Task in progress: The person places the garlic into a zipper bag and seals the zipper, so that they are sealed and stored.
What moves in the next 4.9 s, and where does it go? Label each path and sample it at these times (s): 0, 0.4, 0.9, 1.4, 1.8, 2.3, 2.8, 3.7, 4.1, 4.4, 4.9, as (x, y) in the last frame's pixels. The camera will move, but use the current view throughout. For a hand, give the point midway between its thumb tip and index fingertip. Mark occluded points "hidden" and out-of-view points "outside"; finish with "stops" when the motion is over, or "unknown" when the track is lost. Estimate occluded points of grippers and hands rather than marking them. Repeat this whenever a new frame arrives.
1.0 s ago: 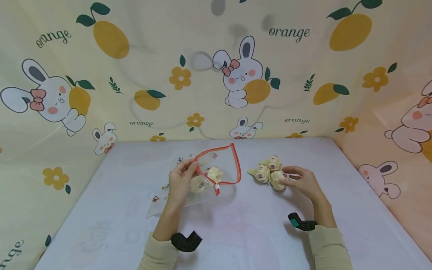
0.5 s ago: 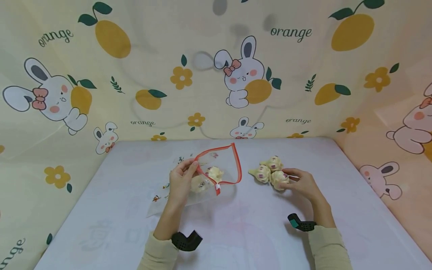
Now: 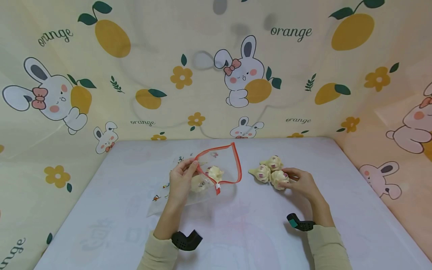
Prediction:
garlic bulb: (279, 179) (281, 178) (282, 175) (279, 172) (274, 170) (267, 167) (257, 165) (244, 164) (239, 166) (234, 168) (229, 169)
right hand: (284, 177) (285, 176) (287, 172) (284, 170) (279, 168) (272, 165) (263, 162) (250, 163) (245, 164) (240, 167) (234, 169)

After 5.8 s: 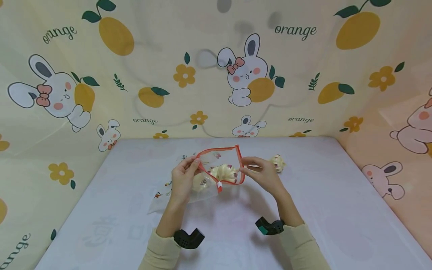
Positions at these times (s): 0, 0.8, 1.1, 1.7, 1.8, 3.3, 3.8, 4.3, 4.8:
garlic bulb: (227, 173) (226, 174) (224, 172) (214, 172) (215, 173) (221, 175) stops
right hand: (245, 165) (243, 177) (241, 171) (238, 164) (238, 164) (268, 161) (268, 165) (268, 167) (268, 170)

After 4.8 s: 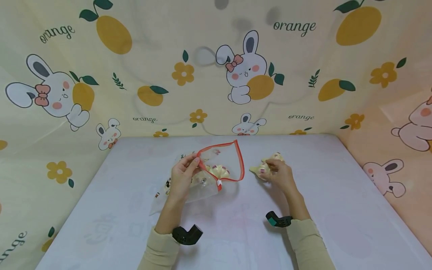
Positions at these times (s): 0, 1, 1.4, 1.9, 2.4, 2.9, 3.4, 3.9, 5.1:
garlic bulb: (263, 172) (262, 169) (260, 165) (258, 159) (256, 157) (248, 159) (240, 161) (234, 161) (225, 161)
right hand: (267, 168) (268, 166) (266, 163) (265, 157) (264, 156) (255, 158) (248, 159) (242, 160) (239, 161)

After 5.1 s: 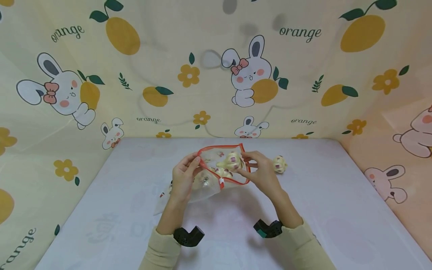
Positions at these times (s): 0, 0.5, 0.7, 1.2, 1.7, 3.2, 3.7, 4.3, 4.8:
clear zipper bag with red zip: (203, 178) (203, 178) (202, 179) (201, 185) stops
garlic bulb: (223, 175) (223, 175) (219, 177) (213, 185) hidden hidden hidden hidden hidden
garlic bulb: (233, 161) (233, 164) (229, 164) (223, 171) (212, 182) hidden hidden hidden hidden
right hand: (242, 163) (247, 167) (244, 167) (242, 165) (242, 164) (280, 151) (286, 151) (284, 158) (282, 161)

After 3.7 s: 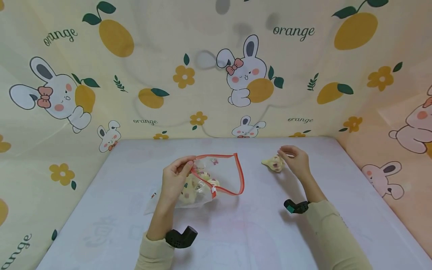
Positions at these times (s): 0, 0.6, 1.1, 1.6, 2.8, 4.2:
garlic bulb: (275, 164) (276, 163) (275, 163) (273, 164) (257, 164) (238, 170)
left hand: (198, 159) (201, 160) (204, 162) (206, 164) (205, 161) (204, 160)
right hand: (284, 150) (282, 157) (280, 160) (279, 161) (264, 163) (244, 170)

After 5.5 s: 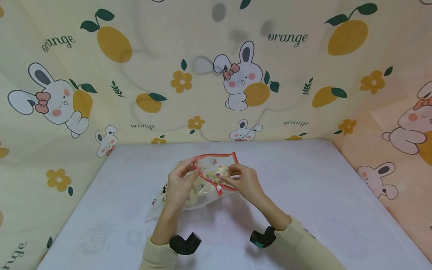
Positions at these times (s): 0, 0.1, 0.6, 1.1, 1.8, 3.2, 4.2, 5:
garlic bulb: (223, 174) (223, 174) (225, 177) (225, 177) (225, 177) (222, 182) (222, 185) hidden
left hand: (203, 163) (202, 163) (200, 163) (200, 163) (201, 163) (211, 169) (220, 175) (231, 182)
right hand: (227, 174) (229, 173) (244, 173) (249, 179) (244, 184) (243, 182) (239, 184) (242, 181)

